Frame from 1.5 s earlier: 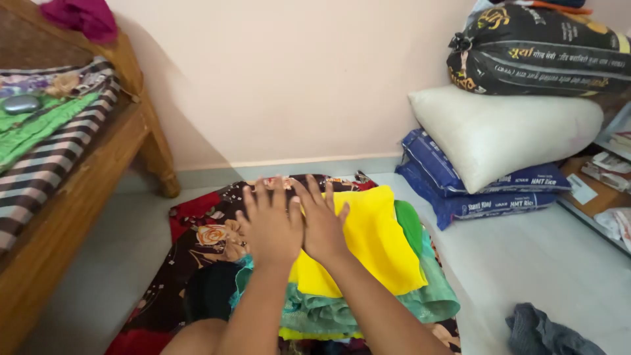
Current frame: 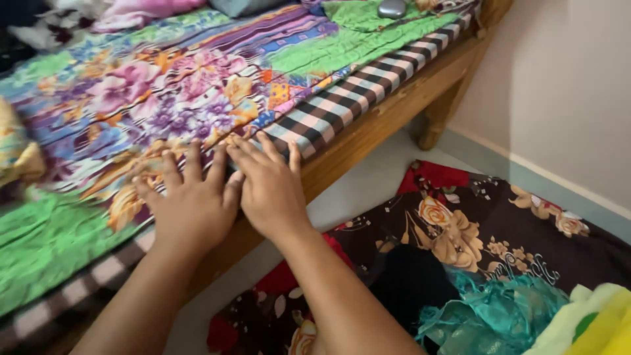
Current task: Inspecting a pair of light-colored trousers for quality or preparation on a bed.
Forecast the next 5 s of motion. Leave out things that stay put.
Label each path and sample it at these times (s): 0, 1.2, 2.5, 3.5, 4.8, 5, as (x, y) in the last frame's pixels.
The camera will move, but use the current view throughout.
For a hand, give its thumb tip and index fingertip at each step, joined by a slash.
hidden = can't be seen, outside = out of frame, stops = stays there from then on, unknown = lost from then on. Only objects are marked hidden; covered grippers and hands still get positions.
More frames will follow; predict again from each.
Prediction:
left hand: (237, 178)/(218, 146) outside (60, 224)/(48, 181) (103, 199)/(82, 191) (91, 193)/(78, 178) (92, 193)/(80, 177)
right hand: (244, 170)/(230, 147) outside (88, 236)/(77, 199) (103, 198)/(88, 188) (110, 194)/(97, 182) (107, 194)/(93, 184)

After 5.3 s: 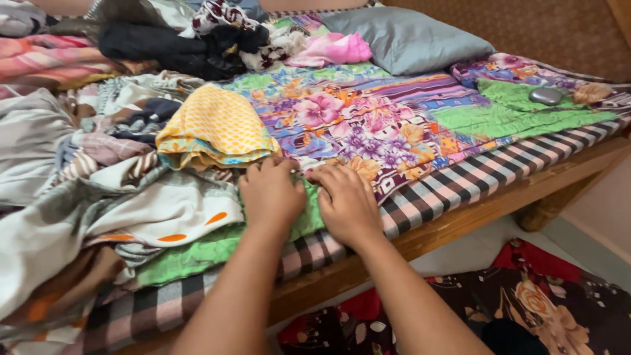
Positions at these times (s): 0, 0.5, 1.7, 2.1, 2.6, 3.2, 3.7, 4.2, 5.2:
light grey trousers: (30, 140) (30, 140) (30, 140) (30, 140) outside outside (79, 174) (315, 167) (340, 198)
left hand: (300, 185)/(295, 168) (282, 157)/(277, 141) outside outside outside (63, 133)/(65, 128) (282, 146)/(280, 123) (423, 219)/(427, 191) (557, 221)/(564, 191)
right hand: (319, 191)/(312, 176) (293, 164)/(288, 145) outside outside outside (60, 189)/(97, 129) (294, 122)/(273, 127) (498, 169)/(489, 157) (576, 204)/(552, 184)

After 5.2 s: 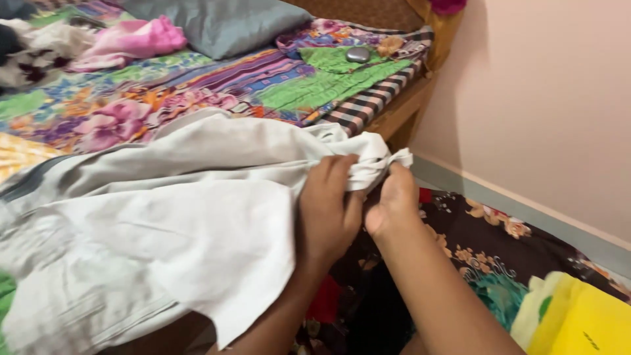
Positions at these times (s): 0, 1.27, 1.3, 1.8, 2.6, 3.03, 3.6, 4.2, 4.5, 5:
light grey trousers: (177, 217) (230, 213) (227, 215) (203, 227) (197, 231) (200, 237) (253, 242) (343, 235) (430, 242) (417, 226)
left hand: (358, 189)/(355, 159) (369, 200)/(370, 179) (366, 201)/(368, 180) (368, 198)/(375, 180) (327, 197)/(329, 191) (335, 191)/(334, 183) (284, 182)/(258, 160) (417, 192)/(414, 157) (429, 207)/(418, 160) (400, 224)/(340, 194)
right hand: (387, 158)/(367, 144) (369, 213)/(367, 178) (368, 216)/(367, 178) (358, 195)/(350, 175) (346, 234)/(336, 194) (345, 209)/(340, 188) (326, 212)/(310, 182) (389, 200)/(394, 164) (427, 201)/(424, 181) (439, 178)/(430, 168)

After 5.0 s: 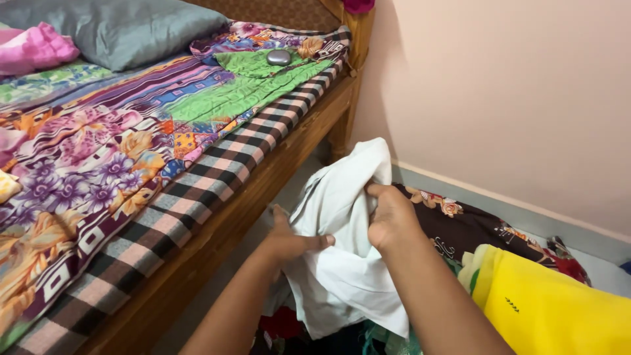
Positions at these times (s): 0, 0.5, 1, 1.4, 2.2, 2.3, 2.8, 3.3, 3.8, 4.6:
light grey trousers: (345, 242) (325, 245) (323, 253) (348, 245) (346, 248) (346, 248) (357, 262) (351, 262) (364, 256) (362, 286)
left hand: (331, 239)/(270, 212) (291, 194)/(307, 193) (311, 199)/(322, 195) (348, 221)/(329, 195) (327, 204)/(321, 197) (324, 202)/(312, 188) (358, 225)/(345, 179) (345, 213)/(339, 213) (354, 252)/(343, 219) (371, 241)/(367, 223)
right hand: (367, 185)/(359, 176) (336, 189)/(340, 172) (322, 225)/(336, 176) (377, 200)/(367, 182) (382, 195)/(380, 180) (382, 194)/(381, 178) (359, 218)/(358, 211) (390, 224)/(388, 211) (403, 192)/(403, 184) (373, 250)/(368, 221)

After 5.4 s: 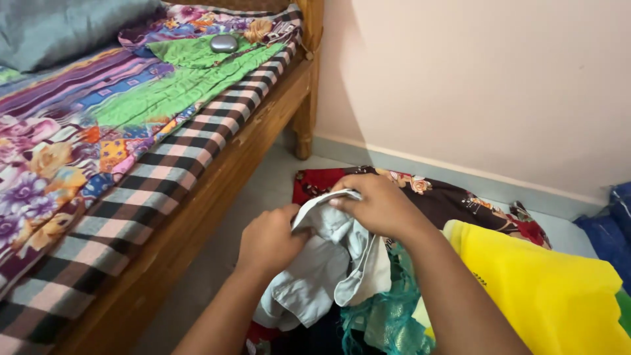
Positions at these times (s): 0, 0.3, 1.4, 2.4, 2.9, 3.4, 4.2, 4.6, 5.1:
light grey trousers: (325, 261) (331, 260) (337, 265) (330, 254) (324, 264) (332, 274) (332, 275) (324, 273) (322, 276)
left hand: (312, 232)/(302, 222) (330, 224)/(320, 213) (309, 204)/(319, 222) (283, 228)/(289, 207) (309, 224)/(312, 199) (287, 229)/(302, 179) (305, 240)/(315, 213) (303, 228)/(305, 207) (292, 214)/(291, 202)
right hand: (334, 205)/(335, 197) (360, 202)/(363, 198) (346, 218)/(341, 203) (355, 210)/(353, 193) (338, 237)/(328, 218) (354, 237)/(342, 225) (335, 217)/(330, 208) (322, 210)/(319, 197) (323, 212)/(315, 175)

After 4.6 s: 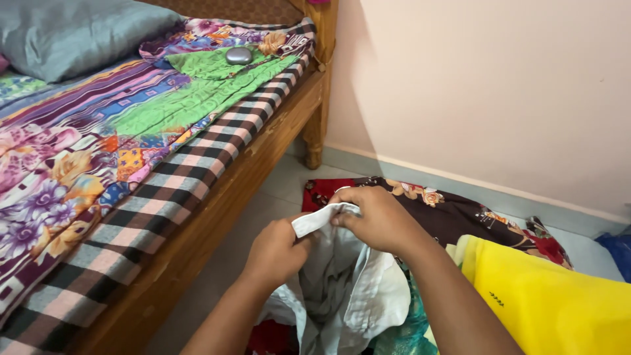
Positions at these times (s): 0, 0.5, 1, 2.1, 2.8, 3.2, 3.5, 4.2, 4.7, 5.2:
light grey trousers: (335, 286) (333, 289) (327, 277) (332, 290) (325, 290) (322, 286) (317, 272) (318, 285) (329, 290) (323, 291)
left hand: (315, 239)/(317, 218) (304, 225)/(303, 213) (285, 217)/(289, 211) (330, 248)/(312, 240) (304, 252)/(304, 237) (298, 243)/(297, 230) (270, 210)/(275, 203) (289, 220)/(287, 216) (307, 239)/(309, 237) (305, 236)/(307, 228)
right hand: (334, 222)/(332, 209) (335, 224)/(329, 187) (338, 212)/(341, 199) (334, 237)/(330, 227) (321, 230)/(321, 223) (328, 228)/(327, 214) (342, 207)/(341, 195) (329, 278)/(321, 266) (327, 247)/(325, 223) (325, 236)/(323, 225)

